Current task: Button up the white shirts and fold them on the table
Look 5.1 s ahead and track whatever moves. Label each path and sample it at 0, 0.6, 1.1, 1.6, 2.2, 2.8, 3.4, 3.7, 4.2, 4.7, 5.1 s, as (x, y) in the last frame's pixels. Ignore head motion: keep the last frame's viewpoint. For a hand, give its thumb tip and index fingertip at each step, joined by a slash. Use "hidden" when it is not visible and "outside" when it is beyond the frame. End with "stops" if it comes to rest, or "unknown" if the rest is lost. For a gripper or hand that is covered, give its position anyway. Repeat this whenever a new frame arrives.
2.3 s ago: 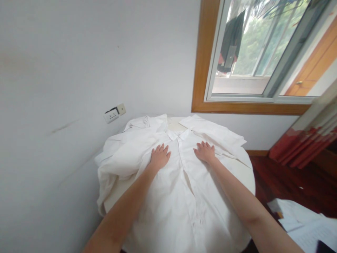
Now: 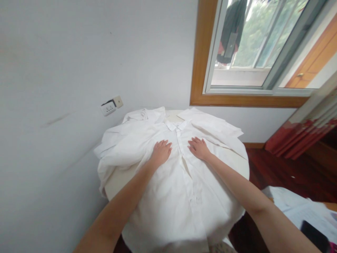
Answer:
left hand: (171, 148)/(173, 144) (179, 154)/(180, 155) (182, 155)/(181, 155) (181, 154)/(180, 158) stops
right hand: (189, 147)/(188, 142) (183, 160)/(183, 153) (186, 154)/(186, 155) (184, 154)/(183, 155) stops

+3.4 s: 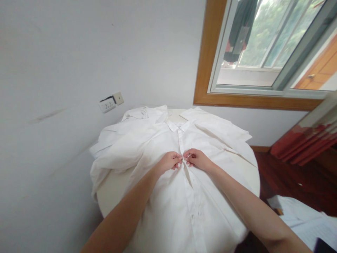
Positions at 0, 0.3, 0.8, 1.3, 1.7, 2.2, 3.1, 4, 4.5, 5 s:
left hand: (183, 159)/(182, 161) (182, 159)/(182, 161) (182, 159)/(181, 162) (180, 159)/(181, 162) (181, 158)/(181, 161) (181, 158)/(180, 162) (181, 157)/(181, 161) (180, 158)/(181, 161) (182, 158)/(181, 161) (178, 155)/(179, 154)

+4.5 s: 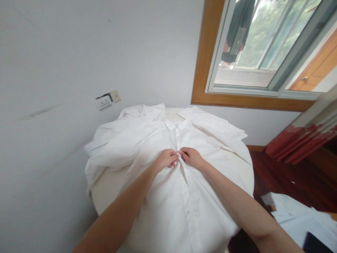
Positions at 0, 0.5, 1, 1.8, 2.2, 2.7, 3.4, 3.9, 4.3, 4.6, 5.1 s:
left hand: (178, 156)/(178, 159) (175, 153)/(175, 152) (172, 149)/(173, 142) (170, 149)/(169, 139) (168, 149)/(166, 141) (168, 144)/(167, 137) (175, 154)/(174, 146) (177, 159)/(180, 158) (180, 167)/(181, 166) stops
right hand: (180, 152)/(182, 158) (180, 154)/(182, 159) (192, 144)/(192, 142) (193, 149)/(196, 141) (190, 150)/(193, 142) (189, 145)/(193, 138) (187, 154)/(187, 146) (192, 153)/(187, 150) (186, 169)/(187, 165) (188, 167)/(189, 165) (187, 165)/(189, 162)

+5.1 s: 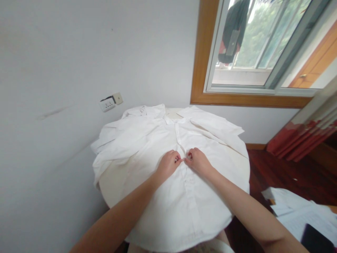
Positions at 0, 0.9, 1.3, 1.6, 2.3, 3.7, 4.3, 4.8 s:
right hand: (186, 159)/(188, 157) (189, 156)/(187, 157) (187, 159)/(185, 160) (186, 160)/(184, 160) (185, 161)/(182, 162) (185, 162)/(183, 161) (184, 162)/(184, 164) (182, 159)/(184, 164)

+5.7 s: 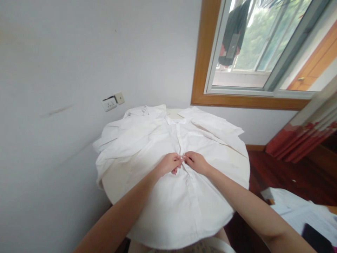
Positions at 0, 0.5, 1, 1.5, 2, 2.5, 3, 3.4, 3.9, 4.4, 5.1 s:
white button-up shirt: (184, 164) (182, 163) (182, 160) (182, 150) (181, 150) (181, 150) (181, 150) (181, 150) (181, 150) stops
left hand: (185, 159)/(181, 163) (178, 156)/(178, 151) (176, 156)/(176, 146) (175, 147)/(175, 141) (177, 149)/(180, 145) (179, 149)/(182, 143) (180, 152)/(182, 146) (175, 149)/(178, 142) (177, 151)/(182, 149) stops
right hand: (184, 157)/(186, 163) (190, 152)/(189, 155) (190, 158)/(190, 148) (188, 148)/(188, 140) (188, 149)/(188, 141) (187, 150)/(188, 142) (187, 147)/(184, 140) (183, 148)/(179, 142) (185, 148)/(181, 145) (185, 148)/(182, 148) (185, 159)/(187, 157)

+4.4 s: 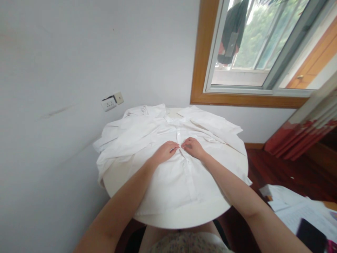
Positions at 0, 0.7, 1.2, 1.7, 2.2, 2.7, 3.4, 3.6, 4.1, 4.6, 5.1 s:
left hand: (177, 149)/(181, 148) (178, 151)/(181, 148) (185, 162)/(184, 162) (186, 166)/(184, 164) (185, 165)/(184, 164) (185, 164)/(183, 166) (185, 165)/(184, 166) (185, 165)/(183, 166) (185, 167)/(184, 167) (184, 167)/(183, 166) (188, 166)/(185, 164)
right hand: (184, 147)/(182, 147) (184, 157)/(186, 155) (186, 156)/(187, 155) (189, 154)/(189, 155) (188, 151)/(190, 153) (190, 164)/(193, 163) (194, 147)/(194, 151) (189, 156)/(190, 158) (189, 168)/(188, 166) stops

